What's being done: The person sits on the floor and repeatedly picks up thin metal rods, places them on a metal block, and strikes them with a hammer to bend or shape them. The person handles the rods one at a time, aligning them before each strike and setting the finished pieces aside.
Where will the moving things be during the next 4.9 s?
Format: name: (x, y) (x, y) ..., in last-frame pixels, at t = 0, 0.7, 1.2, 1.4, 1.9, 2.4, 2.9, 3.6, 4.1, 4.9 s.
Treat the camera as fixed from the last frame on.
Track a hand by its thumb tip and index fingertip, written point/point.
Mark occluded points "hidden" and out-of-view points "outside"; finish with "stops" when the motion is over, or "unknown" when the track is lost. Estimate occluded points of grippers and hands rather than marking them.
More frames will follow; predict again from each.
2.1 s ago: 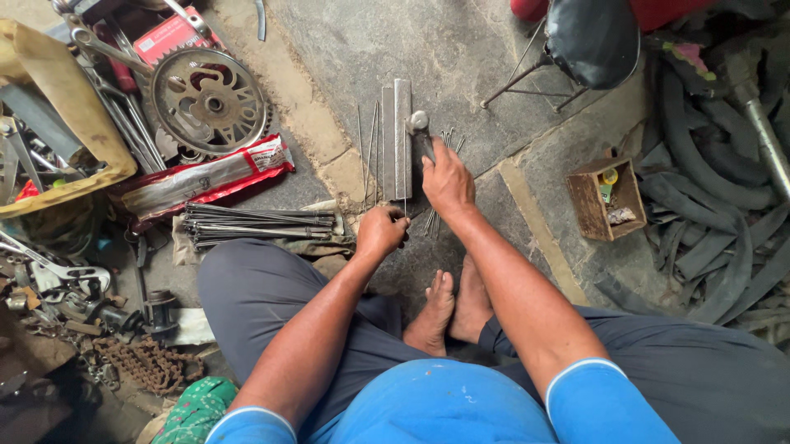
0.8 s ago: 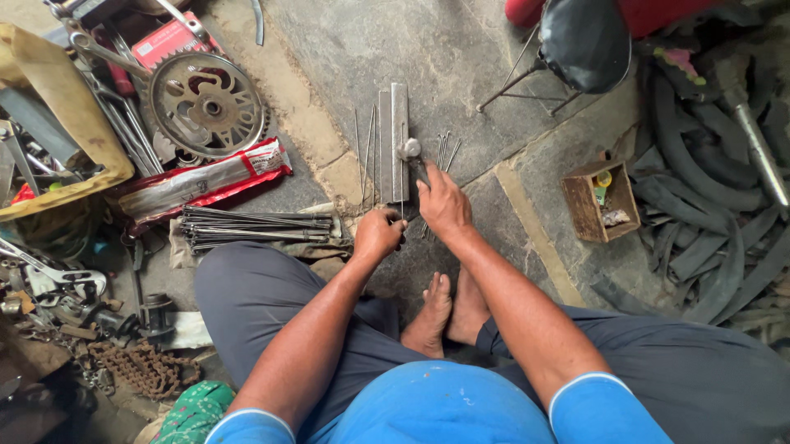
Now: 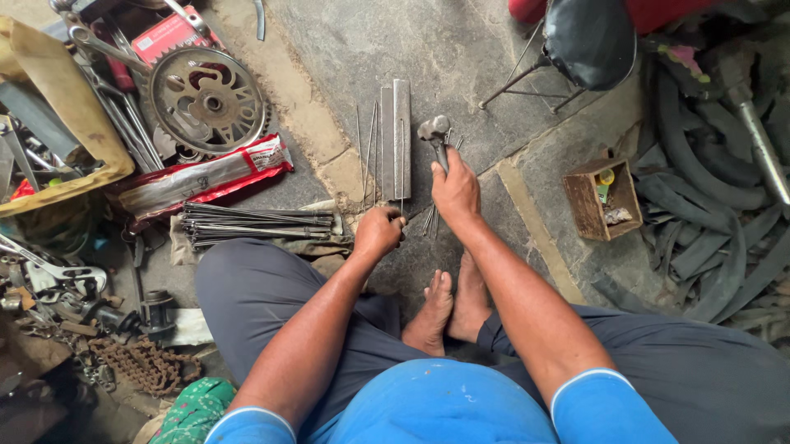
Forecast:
metal hammer: (441, 153) (437, 157) (425, 161) (426, 160) (439, 156) (419, 155) (424, 181) (502, 208) (510, 211) (510, 211)
single thin metal rod: (402, 175) (403, 173) (403, 173) (403, 172) (399, 171) (400, 173) (402, 174) (408, 174) (370, 153) (370, 153)
left hand: (404, 218)/(404, 220) (399, 214)/(399, 213) (398, 215)/(395, 214) (398, 215)/(394, 210) (399, 215)/(396, 211) (402, 215)/(398, 212) (403, 212)/(402, 211) (412, 214)/(415, 213) (369, 204)/(363, 203) (349, 178)/(347, 173)
right hand: (435, 164)/(442, 156) (431, 167)/(440, 149) (424, 173)/(435, 151) (425, 171)/(435, 150) (433, 167)/(442, 153) (422, 165)/(430, 143) (424, 191)/(431, 168) (486, 196)/(494, 192) (457, 197)/(468, 196) (429, 162)/(431, 161)

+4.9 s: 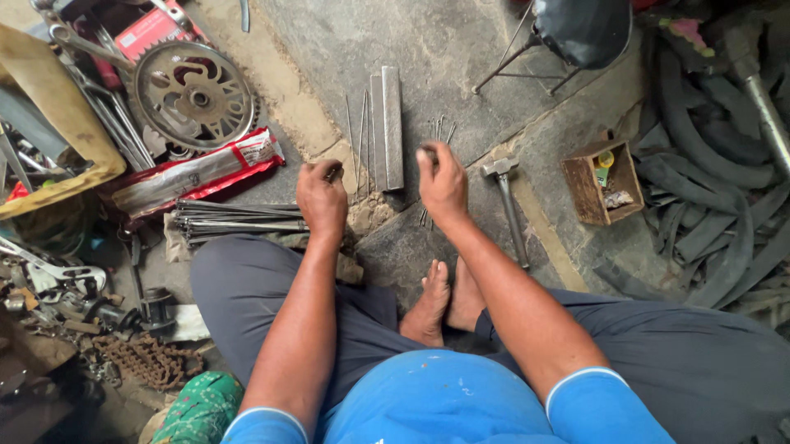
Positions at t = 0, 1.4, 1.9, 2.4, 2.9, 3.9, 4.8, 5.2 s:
small bunch of thin metal rods: (364, 143) (355, 138) (351, 147) hidden hidden (349, 166) (364, 175) (360, 161)
left hand: (340, 170)/(337, 165) (335, 172)/(333, 167) (327, 169)/(331, 164) (327, 170)/(331, 165) (327, 171)/(330, 165) (344, 166)/(344, 154) (351, 177)/(366, 172) (358, 177)/(372, 178)
right hand: (420, 151)/(422, 150) (351, 156)/(364, 144) (353, 165)/(360, 155) (355, 161)/(361, 161) (356, 168)/(361, 166) (345, 170)/(345, 164) (367, 155)/(353, 141) (383, 127)/(357, 105)

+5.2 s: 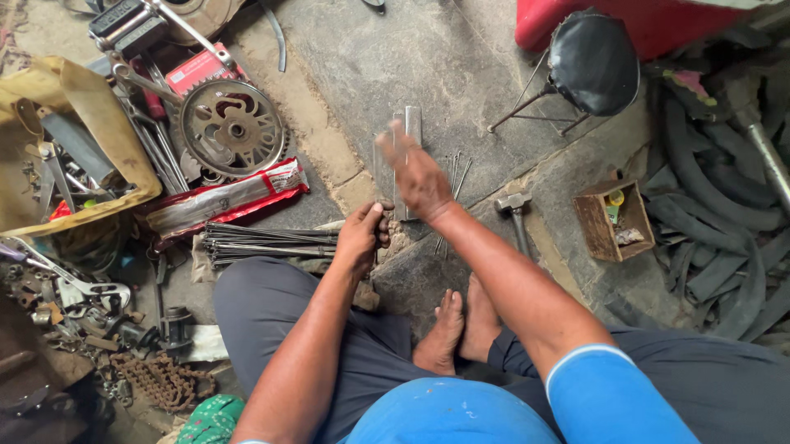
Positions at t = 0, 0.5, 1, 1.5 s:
small bunch of thin metal rods: (380, 191) (391, 179) (437, 153) (439, 131)
left hand: (379, 206)/(391, 207) (395, 205)/(402, 201) (427, 172)/(433, 160) (404, 209)/(397, 196)
right hand: (405, 161)/(383, 140) (391, 173)/(386, 167) (438, 158)/(436, 152) (434, 149)/(438, 150)

